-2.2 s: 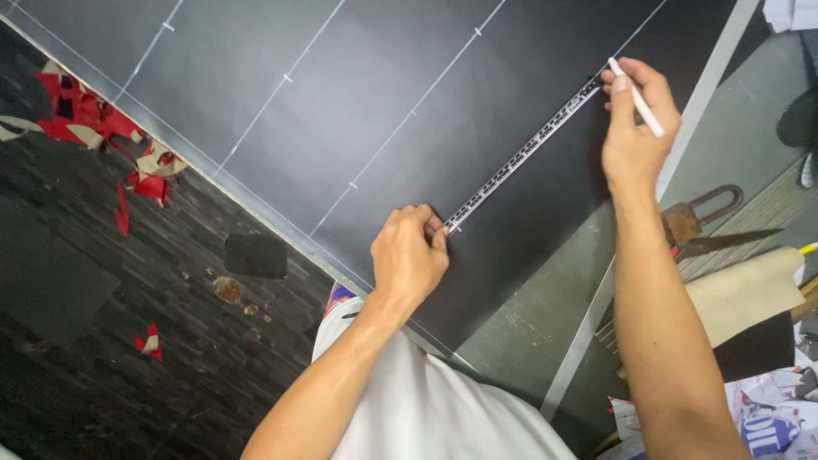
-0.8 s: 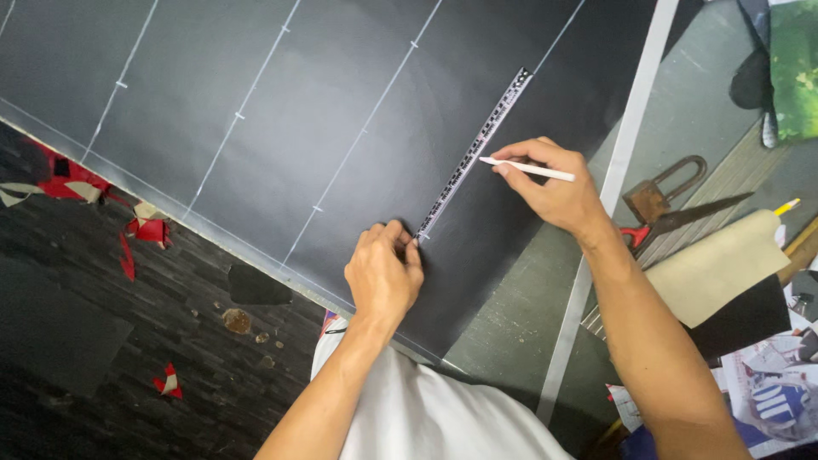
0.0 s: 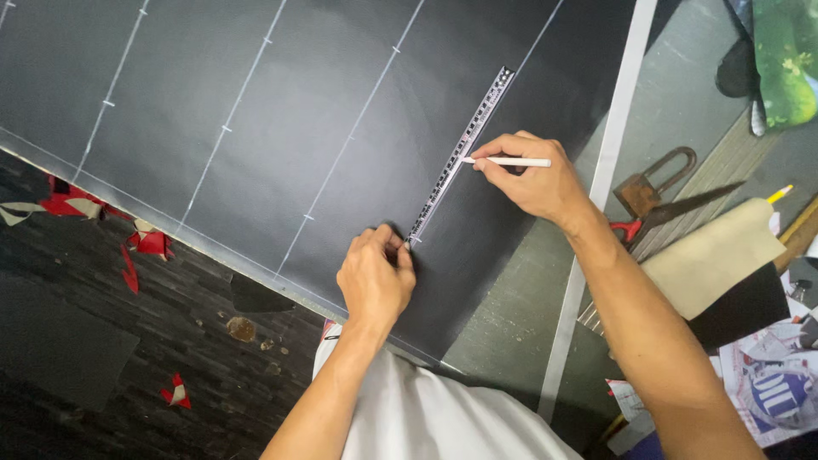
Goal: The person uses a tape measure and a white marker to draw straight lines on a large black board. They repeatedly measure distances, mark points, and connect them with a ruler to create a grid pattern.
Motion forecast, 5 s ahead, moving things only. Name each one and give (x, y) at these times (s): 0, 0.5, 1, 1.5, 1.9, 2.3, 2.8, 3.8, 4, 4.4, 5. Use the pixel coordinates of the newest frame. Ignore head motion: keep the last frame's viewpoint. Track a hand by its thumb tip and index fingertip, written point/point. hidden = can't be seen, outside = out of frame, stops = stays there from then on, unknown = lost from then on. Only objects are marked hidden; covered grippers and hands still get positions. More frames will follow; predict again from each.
white marker pen: (509, 161) (506, 156) (540, 67) (530, 53) (542, 67) (556, 94) (617, 203) (529, 424) (524, 416) (527, 417) (478, 376)
black tape measure: (399, 248) (400, 243) (396, 239) (399, 232) (405, 232) (414, 254) (441, 317) (474, 399) (490, 398) (540, 357) (545, 316)
long metal ruler: (598, 204) (598, 204) (598, 204) (598, 204) (598, 204) (598, 204) (598, 204) (565, 252) (561, 245) (564, 240) (551, 242)
left hand: (404, 248)/(397, 249) (401, 245)/(394, 247) (401, 242)/(393, 247) (399, 240)/(392, 244) (403, 243)/(393, 247) (403, 255)/(393, 257) (428, 304)/(425, 302) (473, 333)/(479, 337) (498, 339)/(500, 335) (541, 325)/(541, 311) (522, 283)/(518, 267)
right hand: (483, 167)/(480, 157) (478, 161)/(474, 153) (515, 68)/(509, 62) (500, 61)/(497, 59) (516, 74)/(512, 71) (528, 101)/(525, 97) (604, 191)/(596, 172) (506, 406)/(534, 397) (497, 403)/(526, 393) (510, 396)/(526, 393) (495, 404)/(512, 393)

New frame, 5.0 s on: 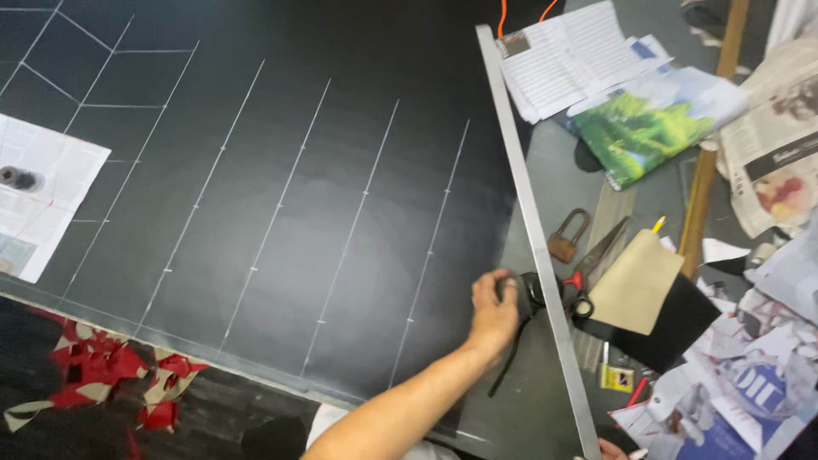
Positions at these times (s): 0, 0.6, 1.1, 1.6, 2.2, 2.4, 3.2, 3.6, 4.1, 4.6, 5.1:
white marker pen: (520, 389) (413, 339) (393, 320) (392, 316) (395, 311) (396, 311) (397, 311) (401, 298) (310, 218) (291, 210) (260, 177)
black tape measure: (524, 294) (577, 219) hidden hidden hidden hidden hidden hidden hidden hidden hidden
long metal ruler: (539, 249) (248, 187) (234, 192) (224, 189) (219, 186) (218, 185) (217, 182) (192, 165) (162, 157) (127, 148) (114, 152)
left hand: (508, 282)/(503, 272) (226, 211)/(202, 189) (255, 213)/(208, 172) (261, 220)/(203, 178) (269, 222)/(199, 180) (269, 223)/(199, 180) (271, 224)/(201, 181) (270, 223)/(200, 180) (269, 221)/(192, 177) stops
right hand: (565, 426)/(577, 409) (395, 346)/(405, 322) (373, 329)/(380, 310) (377, 324)/(381, 304) (382, 319)/(384, 302) (384, 318)/(385, 302) (384, 317)/(386, 301) (387, 302)/(390, 287) (300, 219)/(296, 211) (276, 211)/(272, 207) (246, 179)/(248, 186)

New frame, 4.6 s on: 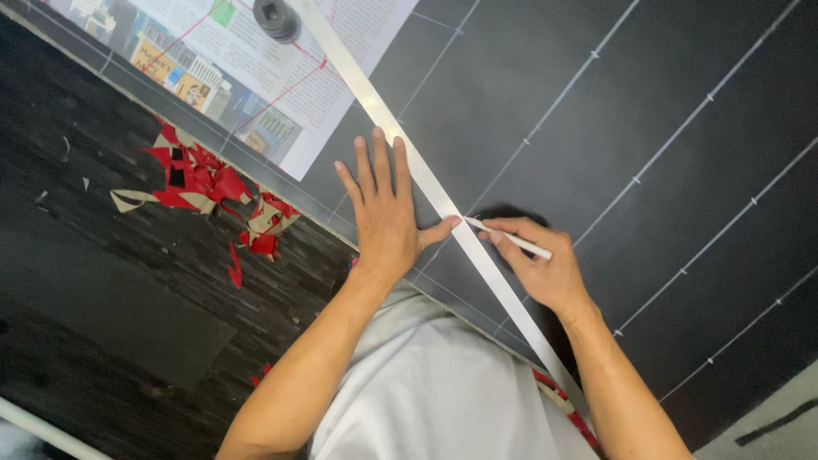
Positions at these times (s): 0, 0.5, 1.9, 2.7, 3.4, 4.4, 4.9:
white marker pen: (510, 238) (484, 177) (599, 297) (580, 247) (564, 203) (538, 266) (550, 272)
long metal ruler: (458, 224) (460, 224) (480, 173) (379, 169) stops
newspaper pattern template: (243, 51) (243, 51) (243, 51) outside outside outside outside
metal socket weight: (276, 18) (276, 18) (276, 18) (310, 36) (536, 212) (517, 254) (529, 260)
left hand: (461, 227)/(391, 142) (463, 226)/(394, 145) (453, 152)/(405, 91) (301, 92)/(224, 25) (225, 33)/outside outside outside
right hand: (491, 232)/(483, 219) (468, 176)/(460, 179) (560, 282)/(574, 263) (269, 36)/outside (516, 206)/(541, 187) (498, 245)/(521, 240) (516, 250)/(533, 247)

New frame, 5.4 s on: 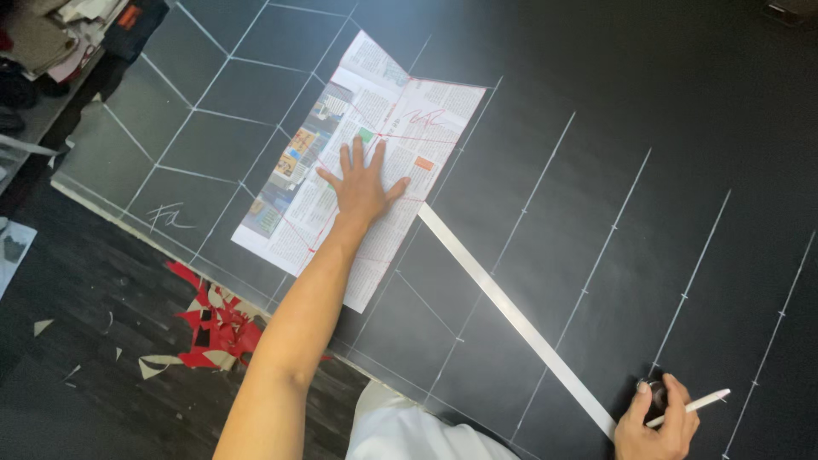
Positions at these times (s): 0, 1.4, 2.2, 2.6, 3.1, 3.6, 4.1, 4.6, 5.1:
white marker pen: (689, 408) (683, 411) (686, 414) (676, 407) (610, 431) (614, 427) (613, 427) (577, 359) (504, 273)
long metal ruler: (511, 313) (511, 313) (511, 313) (511, 313) (495, 317) (495, 315) (497, 319) (494, 312) (486, 296)
newspaper pattern template: (359, 174) (360, 173) (363, 174) (280, 197) (282, 166) stops
metal socket weight: (656, 395) (649, 397) (653, 402) (644, 394) (632, 400) stops
left hand: (407, 184)/(380, 143) (410, 168)/(396, 129) (402, 166)/(386, 128) (314, 171)/(285, 141) (455, 275)/(415, 221) (456, 274)/(409, 219) (462, 279)/(402, 218) (460, 277)/(399, 216) (459, 270)/(395, 210)
right hand: (645, 389)/(662, 384) (640, 390)/(657, 385) (639, 393)/(661, 386) (628, 391)/(659, 380) (570, 427)/(584, 411) (578, 417)/(588, 406) (575, 417)/(585, 404) (557, 355)/(564, 325) (495, 271)/(483, 264)

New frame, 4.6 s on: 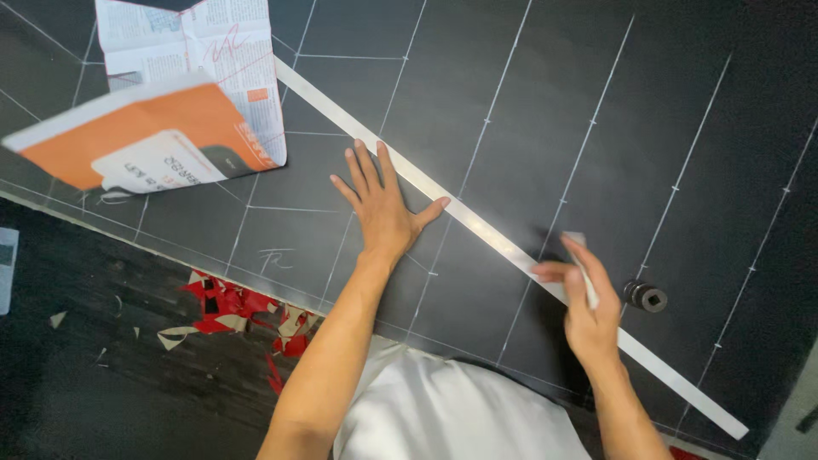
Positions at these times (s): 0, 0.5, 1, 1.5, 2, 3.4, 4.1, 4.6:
white marker pen: (582, 271) (497, 192) (410, 118) (611, 312) (664, 392) (681, 358) (684, 353) (704, 377)
long metal ruler: (491, 235) (481, 221) (469, 216) (473, 231) (486, 246) (496, 223) stops
left hand: (450, 203)/(374, 145) (448, 197)/(369, 139) (451, 203)/(377, 140) (445, 206)/(372, 143) (447, 200)/(377, 130) (447, 188)/(366, 126) stops
right hand: (560, 270)/(566, 238) (486, 191)/(474, 186) (407, 117)/(398, 122) (578, 310)/(581, 287) (591, 375)/(647, 356) (623, 343)/(646, 339) (627, 338)/(649, 337) (643, 353)/(678, 346)

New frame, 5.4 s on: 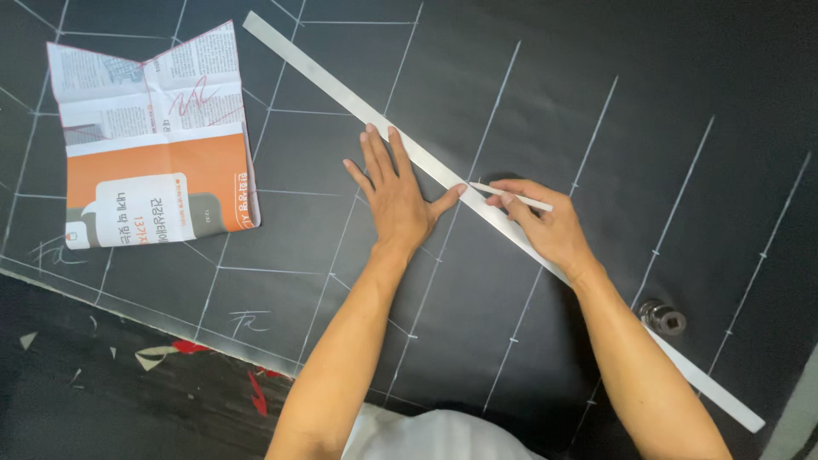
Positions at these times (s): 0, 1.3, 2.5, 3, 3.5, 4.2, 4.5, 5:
white marker pen: (513, 197) (733, 386) outside outside outside (765, 459) (769, 459) (777, 459)
long metal ruler: (498, 220) (519, 245) (508, 262) (517, 251) (509, 247) (501, 252) stops
metal socket weight: (663, 318) (677, 381) outside stops
left hand: (468, 191)/(387, 131) (478, 203)/(410, 130) (521, 283)/(468, 221) (533, 273)/(474, 210) (544, 287)/(481, 217) (542, 291)/(473, 222) stops
right hand: (505, 196)/(493, 184) (661, 377)/(694, 352) outside outside/(722, 446) outside/(720, 448) (704, 451)/(715, 436) (708, 450)/(718, 435) (711, 453)/(724, 436)

